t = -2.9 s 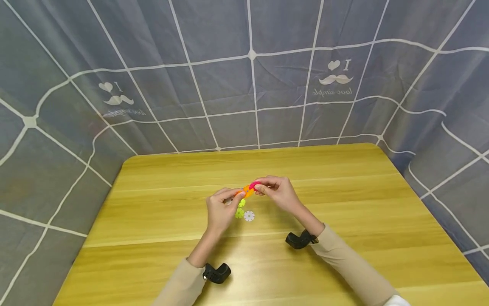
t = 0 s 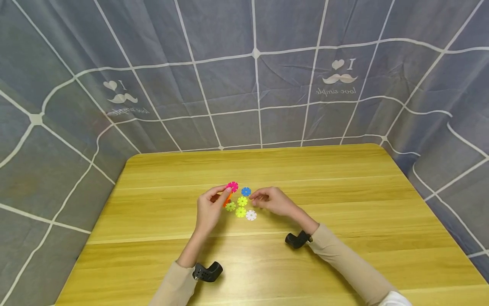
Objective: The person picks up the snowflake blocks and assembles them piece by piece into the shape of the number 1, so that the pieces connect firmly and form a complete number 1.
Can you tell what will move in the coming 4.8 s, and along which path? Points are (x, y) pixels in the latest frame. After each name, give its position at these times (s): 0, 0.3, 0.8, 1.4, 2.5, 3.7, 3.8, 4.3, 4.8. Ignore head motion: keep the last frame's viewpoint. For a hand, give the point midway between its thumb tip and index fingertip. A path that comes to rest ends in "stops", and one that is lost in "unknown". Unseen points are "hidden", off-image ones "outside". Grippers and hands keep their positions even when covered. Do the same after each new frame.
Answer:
white snowflake block: (251, 215) (251, 215) (251, 215) (252, 213) (255, 192) (251, 184) stops
left hand: (228, 188) (228, 189) (228, 190) (227, 189) (230, 190) (239, 193) stops
right hand: (249, 202) (249, 211) (248, 216) (250, 214) (254, 191) (249, 182) (249, 182) stops

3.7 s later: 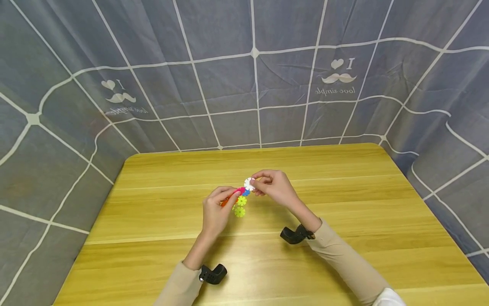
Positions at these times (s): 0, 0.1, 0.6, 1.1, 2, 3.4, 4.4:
white snowflake block: (250, 184) (250, 185) (248, 185) (247, 186) (244, 187) (240, 192) (241, 193)
right hand: (248, 182) (248, 182) (247, 184) (246, 186) (243, 185) (242, 190) (243, 189)

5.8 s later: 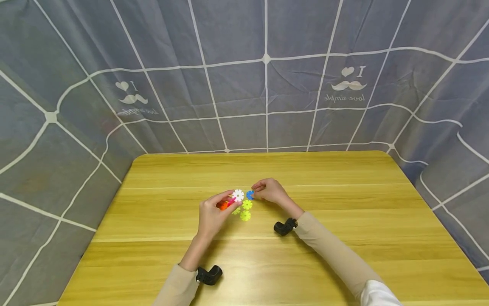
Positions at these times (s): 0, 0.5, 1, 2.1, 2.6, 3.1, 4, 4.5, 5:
pink and orange snowflake block chain: (227, 204) (228, 203) (228, 202) (227, 204) (227, 205) (228, 203) (230, 202) (232, 195) (235, 194)
white snowflake block: (238, 196) (240, 195) (239, 192) (238, 195) (239, 195) (239, 194) (242, 192) (243, 187) (246, 187)
blue snowflake block: (250, 196) (250, 195) (251, 194) (252, 195) (253, 195) (255, 194) (253, 184) (251, 180) (252, 180)
left hand: (235, 199) (236, 198) (237, 196) (236, 198) (237, 198) (237, 198) (239, 195) (240, 189) (243, 190)
right hand: (249, 193) (248, 194) (249, 193) (250, 196) (250, 196) (253, 191) (253, 182) (251, 178) (252, 178)

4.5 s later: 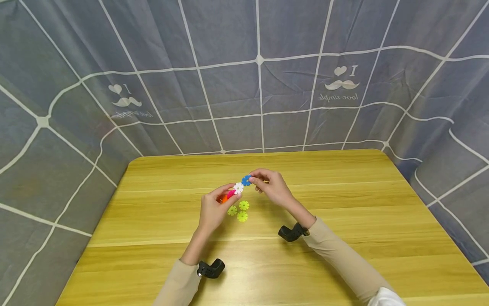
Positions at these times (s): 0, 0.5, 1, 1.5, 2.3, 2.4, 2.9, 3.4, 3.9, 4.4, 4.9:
pink and orange snowflake block chain: (228, 196) (231, 195) (233, 193) (236, 194) (234, 193) (233, 194) (234, 192) (235, 192) (238, 196) (239, 200) (234, 200)
white snowflake block: (238, 188) (242, 187) (244, 187) (248, 187) (248, 187) (248, 187) (249, 185) (250, 185) (254, 190) (250, 194) (248, 198)
blue snowflake block: (247, 181) (248, 180) (251, 180) (254, 180) (254, 181) (254, 182) (255, 180) (256, 180) (260, 186) (256, 188) (253, 190)
left hand: (236, 190) (239, 190) (242, 188) (246, 189) (241, 190) (241, 190) (241, 187) (243, 187) (248, 193) (252, 193) (248, 194)
right hand: (246, 179) (247, 179) (250, 178) (254, 180) (254, 180) (254, 180) (255, 179) (255, 180) (260, 185) (257, 187) (253, 189)

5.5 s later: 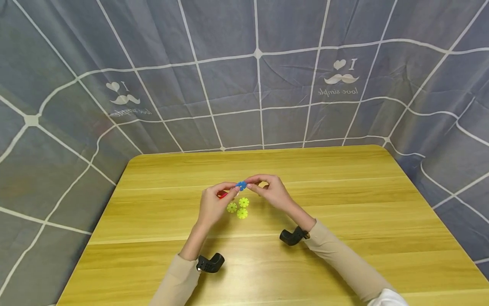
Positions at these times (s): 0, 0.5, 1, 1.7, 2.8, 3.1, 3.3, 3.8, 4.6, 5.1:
blue snowflake block: (242, 185) (237, 181) (237, 180) (232, 178) (235, 181) (238, 181) (238, 180) (241, 179) stops
yellow-green snowflake block: (242, 213) (242, 213) (243, 213) (244, 215) (250, 185) (252, 179) (252, 175) stops
left hand: (236, 188) (233, 184) (232, 183) (228, 181) (231, 184) (234, 184) (235, 183) (238, 182) (241, 181) (242, 181)
right hand: (243, 184) (241, 197) (240, 211) (241, 216) (249, 184) (251, 176) (251, 171) stops

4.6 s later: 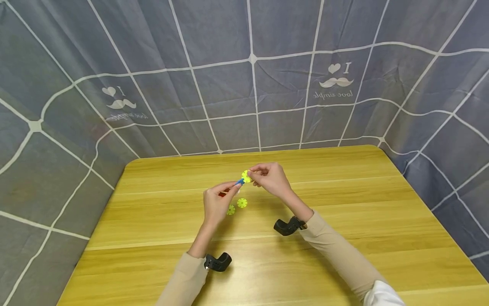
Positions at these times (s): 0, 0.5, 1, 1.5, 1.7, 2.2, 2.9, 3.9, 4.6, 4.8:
blue snowflake block: (241, 182) (241, 182) (240, 181) (236, 181) (236, 181) (237, 183) (234, 188) (234, 189) (231, 187) (229, 188)
yellow-green snowflake block: (247, 176) (247, 177) (245, 177) (242, 177) (242, 177) (243, 179) (240, 183) (240, 184) (238, 183) (236, 183)
right hand: (245, 173) (246, 174) (244, 174) (242, 173) (244, 174) (243, 176) (241, 180) stops

